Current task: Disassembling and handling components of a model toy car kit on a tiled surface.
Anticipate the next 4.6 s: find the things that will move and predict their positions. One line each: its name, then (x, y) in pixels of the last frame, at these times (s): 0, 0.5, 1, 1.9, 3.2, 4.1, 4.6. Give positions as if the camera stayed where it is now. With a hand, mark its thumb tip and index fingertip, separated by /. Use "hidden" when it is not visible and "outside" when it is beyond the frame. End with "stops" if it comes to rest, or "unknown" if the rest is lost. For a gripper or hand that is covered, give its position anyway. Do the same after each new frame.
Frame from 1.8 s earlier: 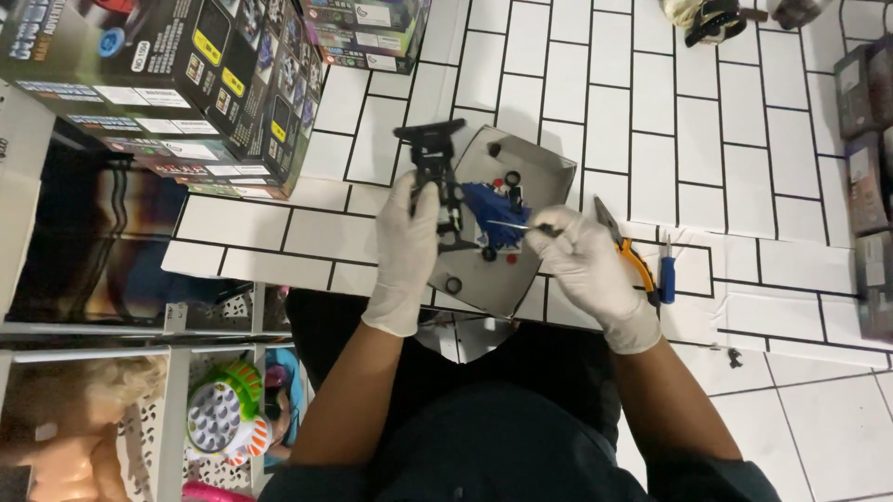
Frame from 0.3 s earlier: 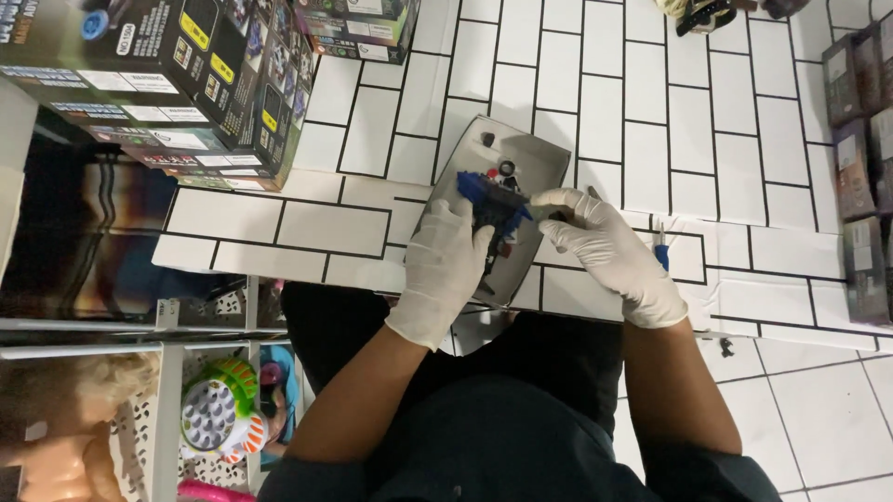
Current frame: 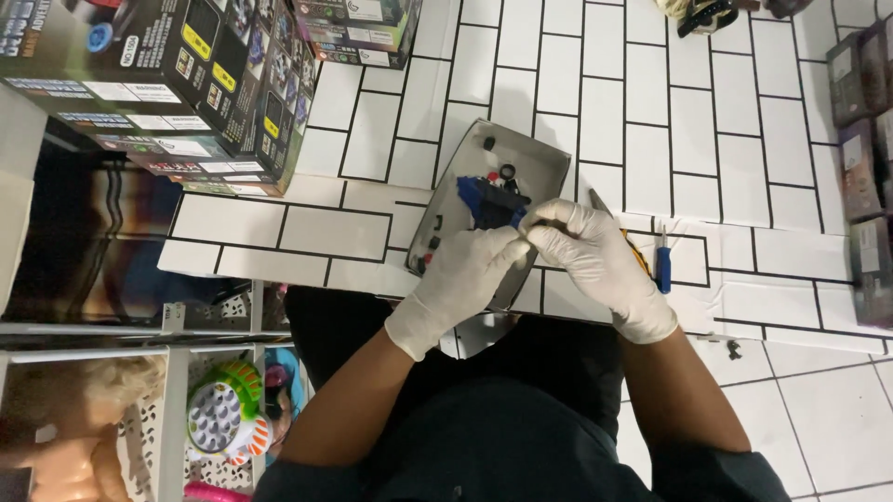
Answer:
black toy car chassis: (493, 220) (485, 241) (487, 236) (485, 248) (485, 238) (479, 225) (459, 203)
metal axle with wheel: (541, 226) (581, 187) (529, 220) hidden hidden hidden hidden
left hand: (534, 246)/(523, 256) (483, 186)/(481, 191) (477, 188)/(470, 141) (487, 188)/(492, 200) (476, 226)/(474, 208) (480, 224)/(473, 189) (461, 202)/(452, 179)
right hand: (521, 225)/(519, 220) (569, 196)/(551, 173) (505, 216)/(508, 184) (483, 205)/(480, 195) (491, 233)/(492, 226) (483, 201)/(480, 188) (470, 250)/(465, 217)

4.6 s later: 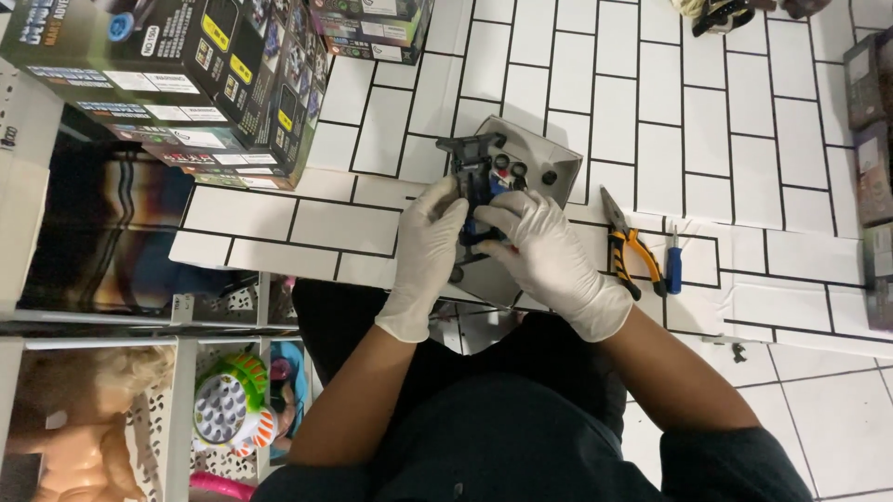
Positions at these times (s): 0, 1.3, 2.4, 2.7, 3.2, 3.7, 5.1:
black toy car chassis: (472, 199) (499, 227) (497, 217) (491, 214) (494, 232) (493, 240) (506, 249)
small silver motor: hidden (504, 247) (504, 240) (506, 238) (520, 238) (536, 246) (535, 266)
left hand: (475, 198)/(465, 175) (495, 225)/(482, 210) (495, 222)/(493, 210) (489, 218)/(490, 203) (488, 234)/(483, 217) (531, 249)/(540, 227) (533, 266)/(537, 244)
right hand: (481, 246)/(478, 214) (518, 256)/(522, 243) (505, 247)/(502, 232) (504, 248)/(508, 235) (526, 229)/(509, 233) (539, 233)/(525, 243) (529, 246)/(531, 266)

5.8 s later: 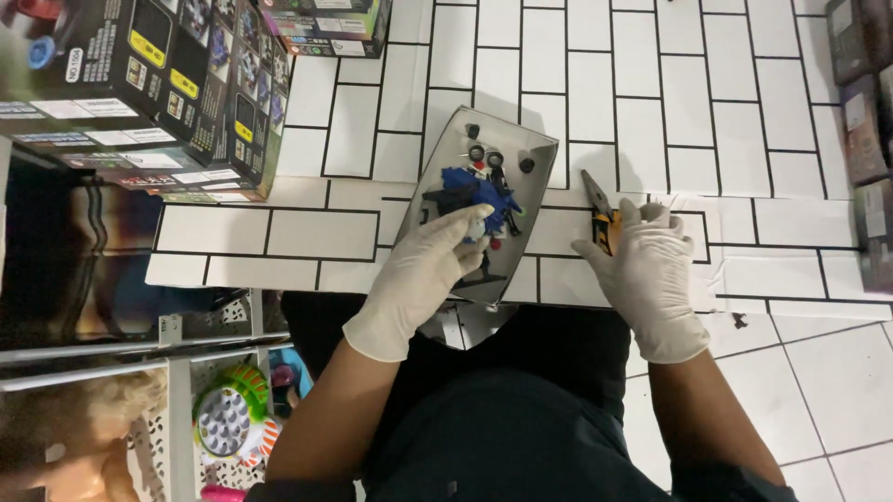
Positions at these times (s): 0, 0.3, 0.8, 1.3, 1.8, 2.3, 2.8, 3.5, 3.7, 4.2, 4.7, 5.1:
black toy car chassis: (472, 258) (472, 258) (472, 258) (472, 258) (472, 258) (472, 258) (472, 258) (472, 258) (472, 258) (472, 258) (472, 258) (445, 235)
orange and black pliers: (607, 220) (607, 218) (544, 254) (539, 243) (513, 244) (494, 249) (576, 208) (595, 219) stops
small silver motor: (476, 229) (462, 217) (465, 225) (468, 218) (459, 202) (458, 198) (455, 181) (465, 164) (466, 165) (464, 164) (468, 176) (468, 176)
left hand: (468, 221)/(483, 208) (458, 210)/(469, 192) (479, 231)/(481, 199) (484, 231)/(483, 202) (468, 208)/(468, 182) (468, 201)/(463, 176) (466, 180)/(465, 163) (473, 170)/(472, 153) (476, 170)/(472, 153) (480, 167)/(472, 149) (427, 193)/(425, 177) (454, 231)/(442, 208)
right hand: (577, 241)/(627, 203) (589, 238)/(627, 218) (554, 277)/(534, 232) (552, 256)/(520, 222) (519, 266)/(501, 227) (501, 272)/(491, 225) (563, 226)/(574, 191) (689, 218)/(677, 190) (685, 240)/(677, 215) (599, 203)/(602, 197) (479, 234)/(477, 203) (479, 274)/(476, 226)

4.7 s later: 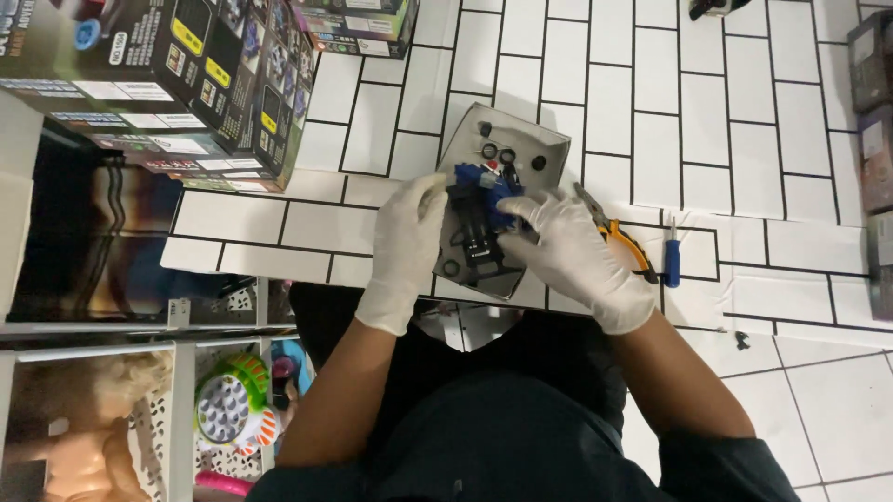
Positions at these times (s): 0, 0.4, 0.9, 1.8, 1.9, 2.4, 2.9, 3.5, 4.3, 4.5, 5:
black toy car chassis: (473, 227) (468, 234) (466, 214) (453, 219) (452, 218) (452, 220) (456, 220) (483, 223) (487, 195) (488, 201) (505, 221)
left hand: (446, 193)/(444, 178) (469, 234)/(458, 209) (473, 230)/(447, 191) (457, 224)/(445, 203) (460, 222)/(447, 200) (466, 228)/(459, 205) (469, 227)/(466, 206) (485, 222)/(478, 198) (473, 206)/(470, 185) (470, 201)/(468, 188) (438, 210)/(432, 196)
right hand: (494, 237)/(494, 207) (491, 277)/(490, 230) (488, 269)/(485, 229) (519, 220)/(516, 210) (512, 223)/(509, 196) (485, 253)/(469, 230) (481, 253)/(480, 245) (486, 236)/(489, 232) (486, 236)/(485, 228) (520, 199)/(514, 185) (527, 231)/(544, 199)

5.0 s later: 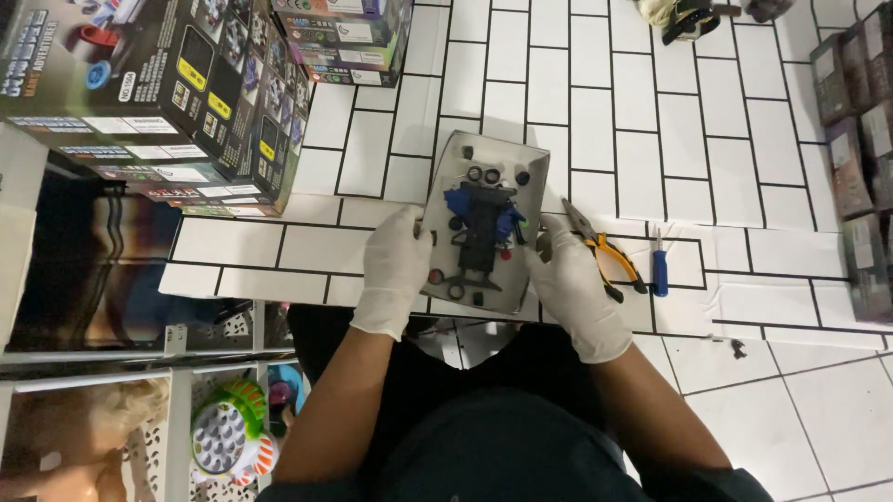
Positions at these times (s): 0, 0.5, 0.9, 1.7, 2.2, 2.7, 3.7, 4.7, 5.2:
gray cardboard box tray: (483, 220) (495, 220) (505, 221) (377, 220) (406, 231) (406, 231) (406, 231) hidden hidden
box lid printed with blue car: hidden hidden hidden (503, 224) (538, 228) (501, 214) (445, 181) (416, 211) (418, 215)
left hand: (430, 231)/(424, 218) (447, 225)/(437, 235) (452, 225)/(442, 212) (330, 225)/(327, 224) (436, 230)/(421, 201) (508, 218)/(502, 180) (409, 220)/(378, 172) (385, 300)/(357, 281) (382, 288)/(366, 291)
right hand: (516, 249)/(531, 217) (542, 228)/(551, 232) (562, 222)/(568, 222) (439, 214)/(444, 211) (580, 244)/(601, 235) (544, 265)/(554, 225) (508, 223)/(512, 198) (429, 323)/(375, 258) (435, 308)/(371, 264)

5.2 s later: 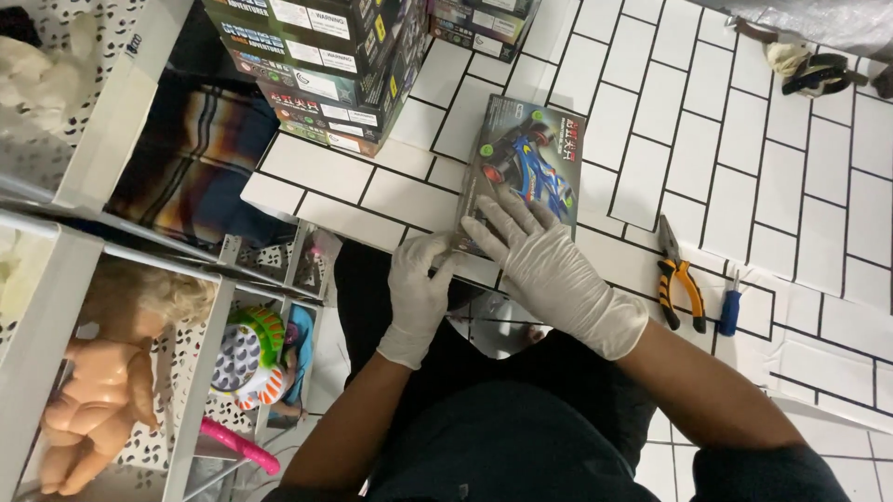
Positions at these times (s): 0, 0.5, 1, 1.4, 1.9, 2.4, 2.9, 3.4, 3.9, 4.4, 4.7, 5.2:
box lid printed with blue car: (522, 188) (526, 176) (529, 168) (531, 172) (532, 175) (529, 173) (532, 178) (532, 179) (533, 177) (582, 83) outside outside
left hand: (469, 250)/(454, 248) (462, 243)/(458, 242) (466, 237)/(457, 237) (467, 239)/(456, 245) (492, 255)/(478, 206) (477, 251)/(471, 204) (466, 251)/(464, 245) (484, 267)/(476, 224) (495, 257)/(481, 203) (515, 180)/(482, 113) (501, 164)/(476, 118) outside
right hand: (513, 283)/(468, 223) (510, 272)/(476, 213) (448, 239)/(449, 233) (451, 247)/(453, 241) (531, 250)/(519, 183) (547, 266)/(532, 222) (479, 254)/(463, 228) (478, 279)/(459, 217) (563, 231)/(592, 206) (636, 138)/(621, 120) outside outside

